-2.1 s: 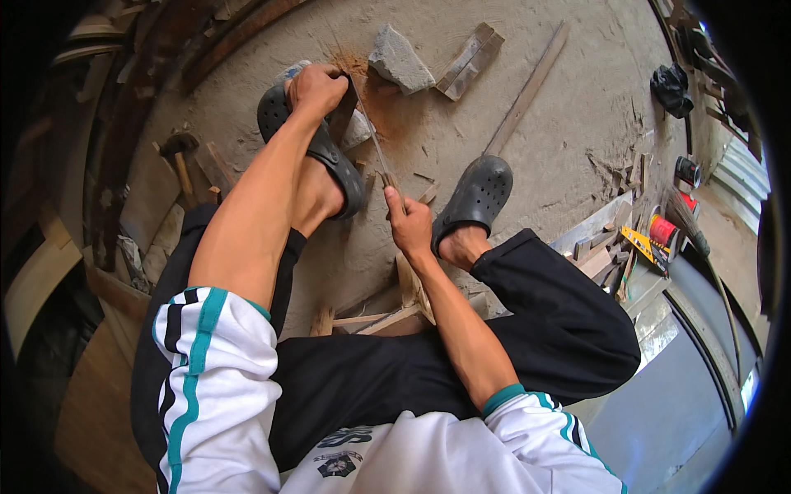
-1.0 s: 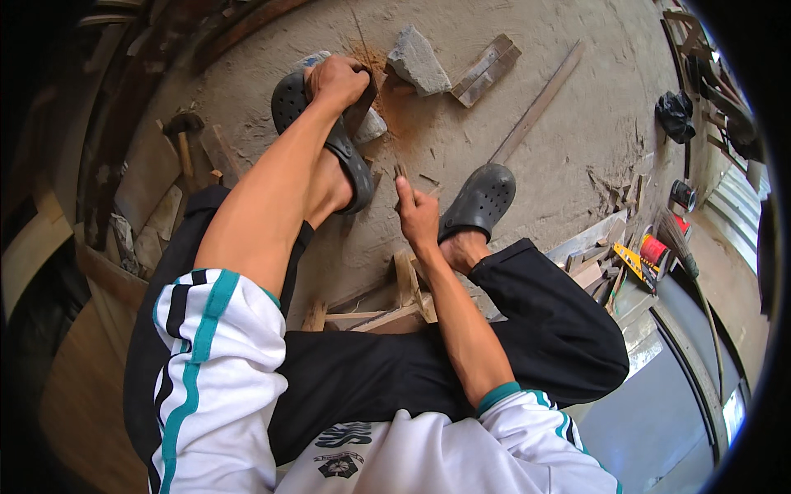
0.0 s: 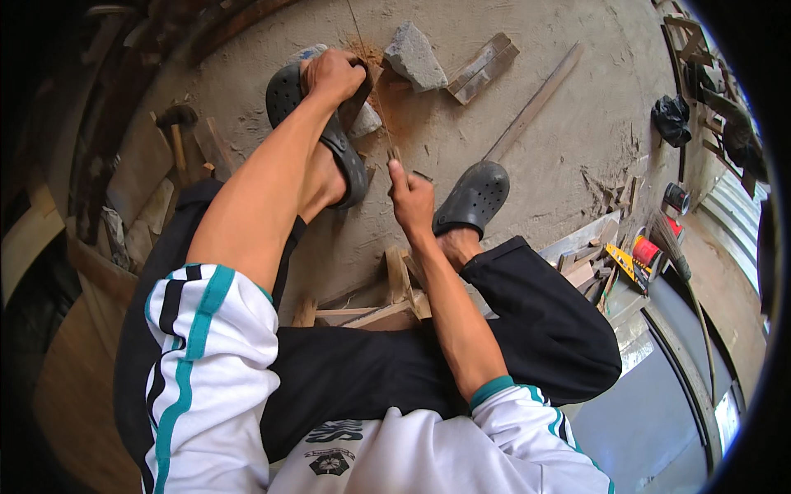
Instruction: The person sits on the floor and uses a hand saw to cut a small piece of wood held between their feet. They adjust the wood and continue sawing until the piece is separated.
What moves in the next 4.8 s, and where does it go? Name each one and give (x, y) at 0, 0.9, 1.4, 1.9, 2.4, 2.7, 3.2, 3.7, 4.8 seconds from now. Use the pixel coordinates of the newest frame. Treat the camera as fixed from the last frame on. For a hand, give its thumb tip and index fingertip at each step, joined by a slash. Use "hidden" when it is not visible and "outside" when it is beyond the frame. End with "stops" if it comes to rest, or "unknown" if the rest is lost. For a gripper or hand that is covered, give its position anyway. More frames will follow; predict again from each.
hand saw with wooden handle: (386, 126) (408, 127) (438, 139) (386, 140) (385, 144) (384, 143) (383, 127) (384, 149) (384, 146)
left hand: (358, 69)/(355, 61) (361, 69)/(357, 63) (367, 57)/(353, 54) (358, 80)/(350, 77) stops
right hand: (395, 169)/(398, 202) (421, 163)/(410, 195) (442, 181)/(426, 207) (395, 182)/(392, 207) (394, 182)/(395, 211) (395, 179)/(395, 210) (391, 167)/(394, 195) (391, 183)/(394, 209) (393, 181)/(394, 210)

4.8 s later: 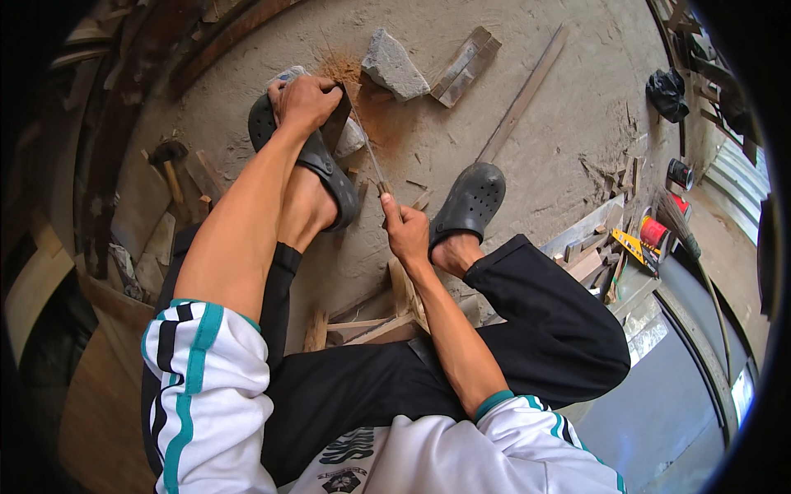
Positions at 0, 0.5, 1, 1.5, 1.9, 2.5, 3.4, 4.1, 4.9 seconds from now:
hand saw with wooden handle: (373, 159) (367, 136) (372, 164) (367, 131) (437, 125) (418, 164) (378, 195) (380, 189) (386, 192)
left hand: (337, 87)/(332, 86) (339, 90)/(334, 87) (333, 90)/(330, 87) (341, 91)/(334, 90) (339, 77)/(310, 61) (340, 87)/(337, 74) (331, 80)/(336, 72) (333, 78)/(331, 70) (326, 82)/(326, 74)
right hand: (385, 194)/(391, 221) (380, 178)/(386, 207) (382, 197)/(388, 226) (380, 167)/(384, 195) (442, 166)/(428, 196) (403, 234)/(414, 231) (387, 269)/(398, 274) (392, 265)/(403, 267) (405, 246)/(404, 270)

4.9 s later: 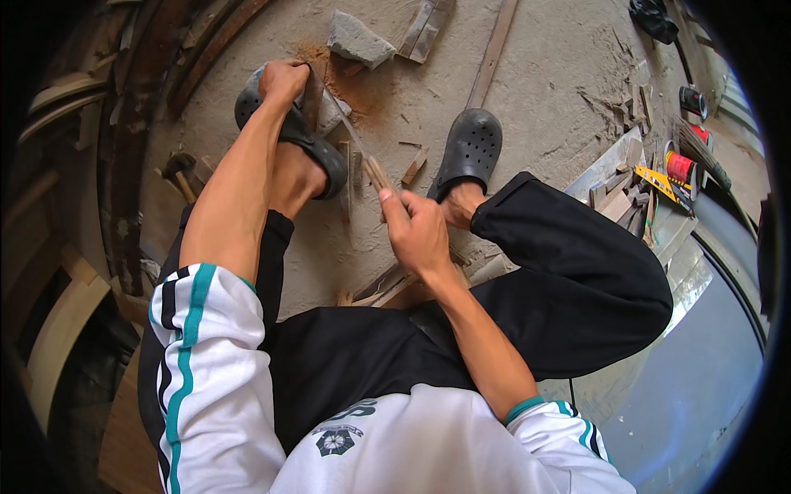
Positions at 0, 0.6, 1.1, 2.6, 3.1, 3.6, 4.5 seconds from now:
hand saw with wooden handle: (358, 143) (358, 140) (359, 147) (348, 121) (352, 125) (363, 144) (350, 110)
small dark brown wood piece: (311, 100) (313, 98) (311, 100) (313, 99) (315, 101) (313, 99) (321, 79)
left hand: (302, 70)/(303, 64) (306, 69)/(306, 62) (303, 71)/(303, 64) (306, 70)/(305, 62) (306, 71)/(306, 63) (307, 72)/(307, 64) (318, 95)/(321, 91)
right hand: (386, 191)/(396, 220) (384, 186)/(397, 211) (380, 192)/(395, 216) (372, 169)/(387, 195) (375, 164)/(381, 186) (385, 186)/(399, 217) (375, 145)/(388, 174)

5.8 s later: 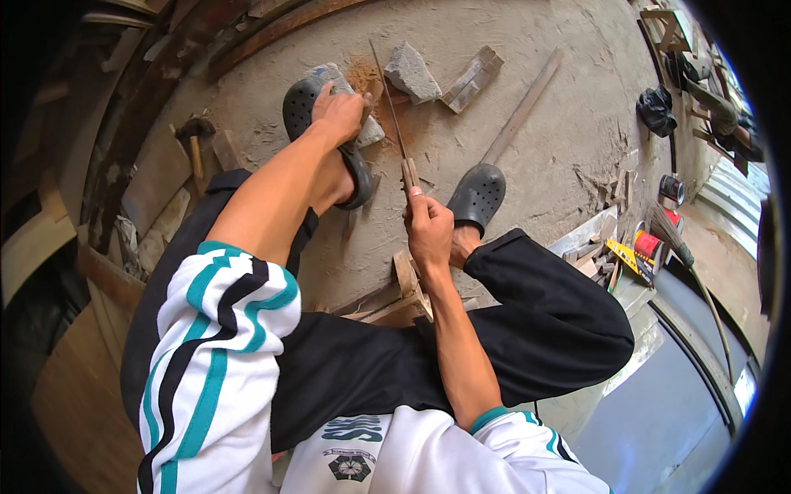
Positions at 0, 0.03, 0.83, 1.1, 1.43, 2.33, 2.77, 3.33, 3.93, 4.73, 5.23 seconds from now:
hand saw with wooden handle: (402, 144) (406, 145) (393, 159) (394, 159) (392, 154) (392, 135) (395, 159) (387, 123) (385, 119) (384, 126) (390, 154)
small dark brown wood piece: (365, 109) (365, 107) (351, 110) stops
left hand: (355, 119)/(354, 111) (358, 117)/(357, 110) (349, 81)/(354, 77) stops
right hand: (414, 189)/(407, 218) (417, 191)/(410, 220) (405, 205)/(403, 232) (406, 202)/(403, 230) (405, 196)/(406, 224) (403, 175)/(405, 205) (407, 201)/(407, 226) (398, 168)/(397, 190) (396, 164)/(393, 177) (394, 169)/(391, 179) (402, 181)/(399, 205)

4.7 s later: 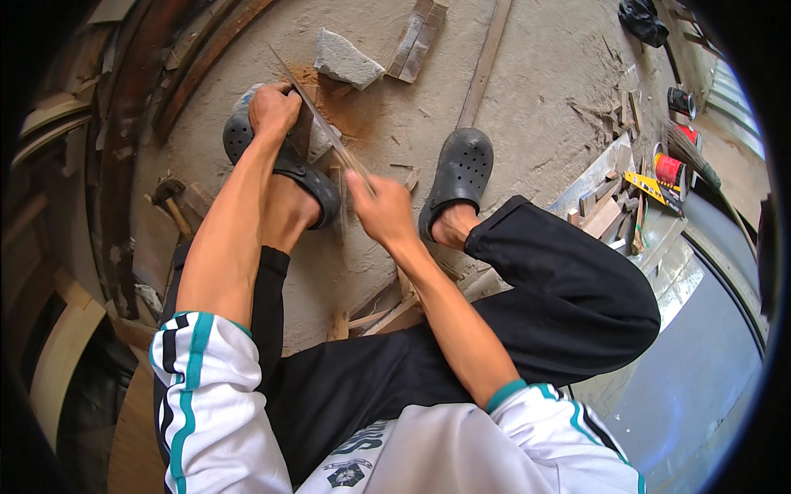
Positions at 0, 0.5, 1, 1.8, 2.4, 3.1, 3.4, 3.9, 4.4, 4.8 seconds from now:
hand saw with wooden handle: (331, 136) (347, 164) (328, 123) (369, 176) (344, 139) (342, 136) (333, 118) (365, 184) (333, 120) (341, 138)
small dark brown wood piece: (300, 125) (300, 124) (303, 124) (307, 120) stops
right hand: (354, 182)/(360, 188) (366, 193)/(376, 213) (350, 156)/(364, 184) (389, 208)/(403, 234) (372, 179)/(390, 209) (370, 177)/(385, 207) (363, 161)/(379, 189) (375, 206)/(391, 230) (364, 161)/(378, 189) (374, 188)/(388, 215)

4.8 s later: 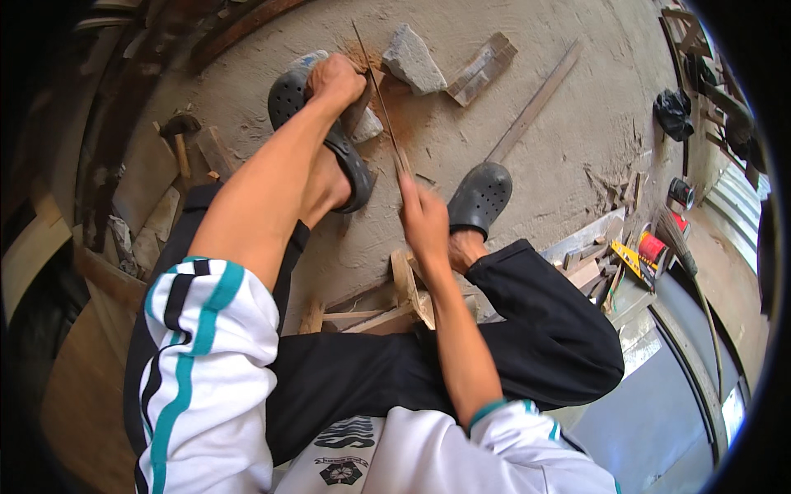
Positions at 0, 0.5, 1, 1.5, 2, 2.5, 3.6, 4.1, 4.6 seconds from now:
hand saw with wooden handle: (392, 133) (401, 173) (382, 107) (402, 180) (377, 106) (398, 171) (383, 90) (514, 214) (501, 240)
small dark brown wood piece: (360, 101) (360, 100) (360, 99) (360, 100) (356, 98) (356, 104) (352, 100) (386, 93) hidden
left hand: (354, 80)/(353, 75) (357, 79)/(359, 70) (358, 79)/(357, 72) (355, 78)/(357, 69) (356, 78)/(358, 70) (354, 80)/(356, 71) (357, 77)/(355, 68) (393, 97)/(376, 66) (378, 121)/(371, 105)
right hand: (409, 192)/(410, 220) (410, 200)/(412, 230) (402, 161)/(403, 191) (405, 209)/(403, 212) (399, 160)/(399, 189) (402, 202)/(400, 211) (410, 127)/(397, 156) (525, 279)/(492, 292) (479, 305)/(476, 297)

